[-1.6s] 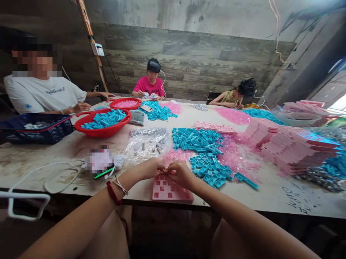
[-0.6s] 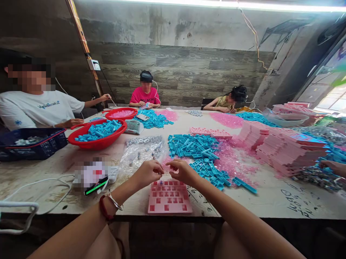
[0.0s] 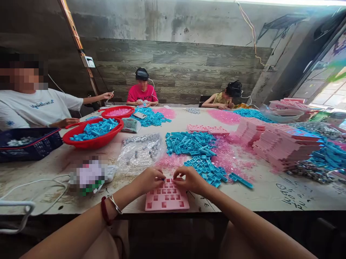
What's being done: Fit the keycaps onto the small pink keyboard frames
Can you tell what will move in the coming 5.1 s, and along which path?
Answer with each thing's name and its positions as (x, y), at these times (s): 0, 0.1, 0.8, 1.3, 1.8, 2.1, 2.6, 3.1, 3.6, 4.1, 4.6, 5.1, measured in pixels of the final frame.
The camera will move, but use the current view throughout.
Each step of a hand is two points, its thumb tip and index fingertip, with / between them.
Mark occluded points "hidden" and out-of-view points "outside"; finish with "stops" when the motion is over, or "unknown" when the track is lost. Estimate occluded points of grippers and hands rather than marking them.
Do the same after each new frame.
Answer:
left hand: (162, 182)/(167, 183) (164, 181)/(168, 184) (162, 180)/(166, 185) (160, 180)/(162, 180) (164, 179)/(164, 181) (163, 179)/(165, 180) (163, 182)/(164, 184) (140, 161)/(148, 157) (152, 162)/(154, 166) (151, 163)/(152, 159) (171, 181)/(175, 184) (166, 181)/(173, 180)
right hand: (176, 181)/(174, 181) (177, 181)/(174, 182) (176, 181)/(173, 182) (163, 181)/(161, 180) (162, 182)/(163, 184) (162, 182)/(163, 184) (163, 183)/(163, 185) (173, 174)/(170, 173) (177, 174)/(172, 171) (179, 181)/(174, 180) stops

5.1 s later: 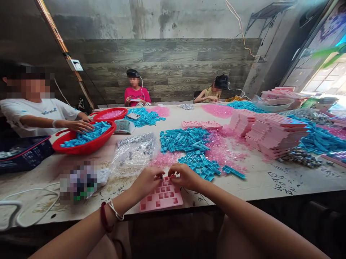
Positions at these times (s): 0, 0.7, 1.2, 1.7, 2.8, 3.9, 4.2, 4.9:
left hand: (159, 179)/(167, 178) (161, 180)/(165, 173) (159, 179)/(166, 177) (154, 182)/(160, 178) (158, 179)/(162, 177) (160, 179)/(160, 180) (160, 180)/(162, 180) (128, 163)/(135, 156)
right hand: (174, 178)/(169, 179) (173, 178)/(169, 178) (172, 178)/(168, 178) (165, 178)/(161, 177) (163, 177)/(160, 177) (160, 180)/(160, 181) (161, 180)/(160, 182) (176, 168)/(170, 169)

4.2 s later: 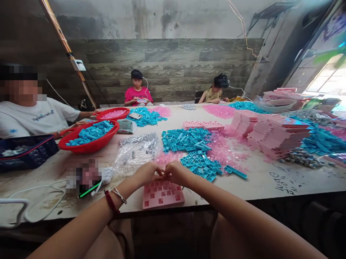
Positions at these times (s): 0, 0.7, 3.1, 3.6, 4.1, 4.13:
left hand: (163, 178)/(164, 178) (132, 161)/(138, 155) unknown
right hand: (164, 178)/(163, 180) (179, 167)/(172, 168) (173, 169)/(170, 167) (167, 169)/(166, 165) (169, 168)/(166, 166) (170, 168)/(166, 166)

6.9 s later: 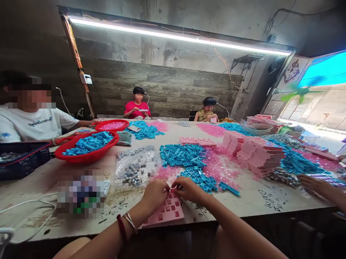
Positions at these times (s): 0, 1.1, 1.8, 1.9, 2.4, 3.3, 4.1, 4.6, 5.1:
left hand: (166, 191)/(171, 191) (165, 191)/(168, 191) (166, 193)/(168, 190) (166, 193)/(167, 188) (166, 191)/(166, 191) (168, 192)/(169, 193) (165, 191)/(168, 192) (165, 193)/(167, 193) (172, 199)/(167, 188)
right hand: (175, 191)/(172, 190) (176, 191)/(172, 191) (173, 191)/(171, 188) (170, 191)/(168, 189) (167, 193)/(168, 193) (167, 195)/(168, 195) (170, 192)/(168, 194) (167, 190)/(167, 188) (166, 187)/(174, 194)

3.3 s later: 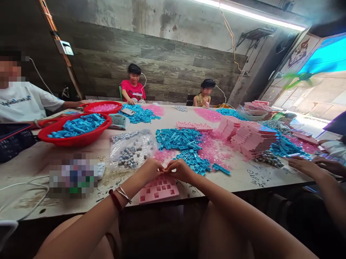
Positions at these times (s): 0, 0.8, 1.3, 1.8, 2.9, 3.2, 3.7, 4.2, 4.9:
small pink keyboard frame: (158, 189) (157, 188) (159, 190) (156, 187) (150, 186) stops
left hand: (164, 173)/(165, 174) (160, 172)/(163, 173) (160, 174)/(162, 174) (167, 179)/(162, 170) (155, 178)/(153, 177) (154, 177)/(153, 176) (128, 160)/(133, 161) (132, 160)/(135, 162) (157, 168)/(161, 165)
right hand: (163, 176)/(163, 175) (166, 173)/(163, 174) (162, 172)/(162, 170) (162, 169)/(169, 175) (170, 166)/(163, 164) (167, 172)/(162, 173) (172, 165)/(168, 164) stops

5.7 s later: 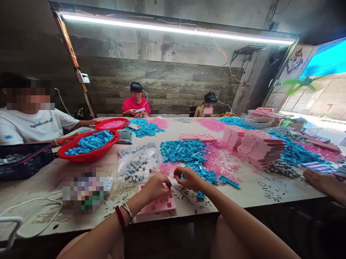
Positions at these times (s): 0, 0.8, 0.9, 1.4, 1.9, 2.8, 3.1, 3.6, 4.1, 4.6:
left hand: (167, 188)/(171, 188) (167, 187)/(171, 187) (167, 187)/(171, 186) (168, 188)/(170, 183) (167, 186)/(171, 182) (167, 188)/(170, 178) (169, 186)/(170, 177) (167, 187)/(170, 183) stops
right hand: (178, 179)/(175, 178) (179, 180)/(175, 179) (179, 180)/(174, 178) (175, 184)/(171, 182) (175, 185)/(171, 184) (169, 189)/(168, 188) stops

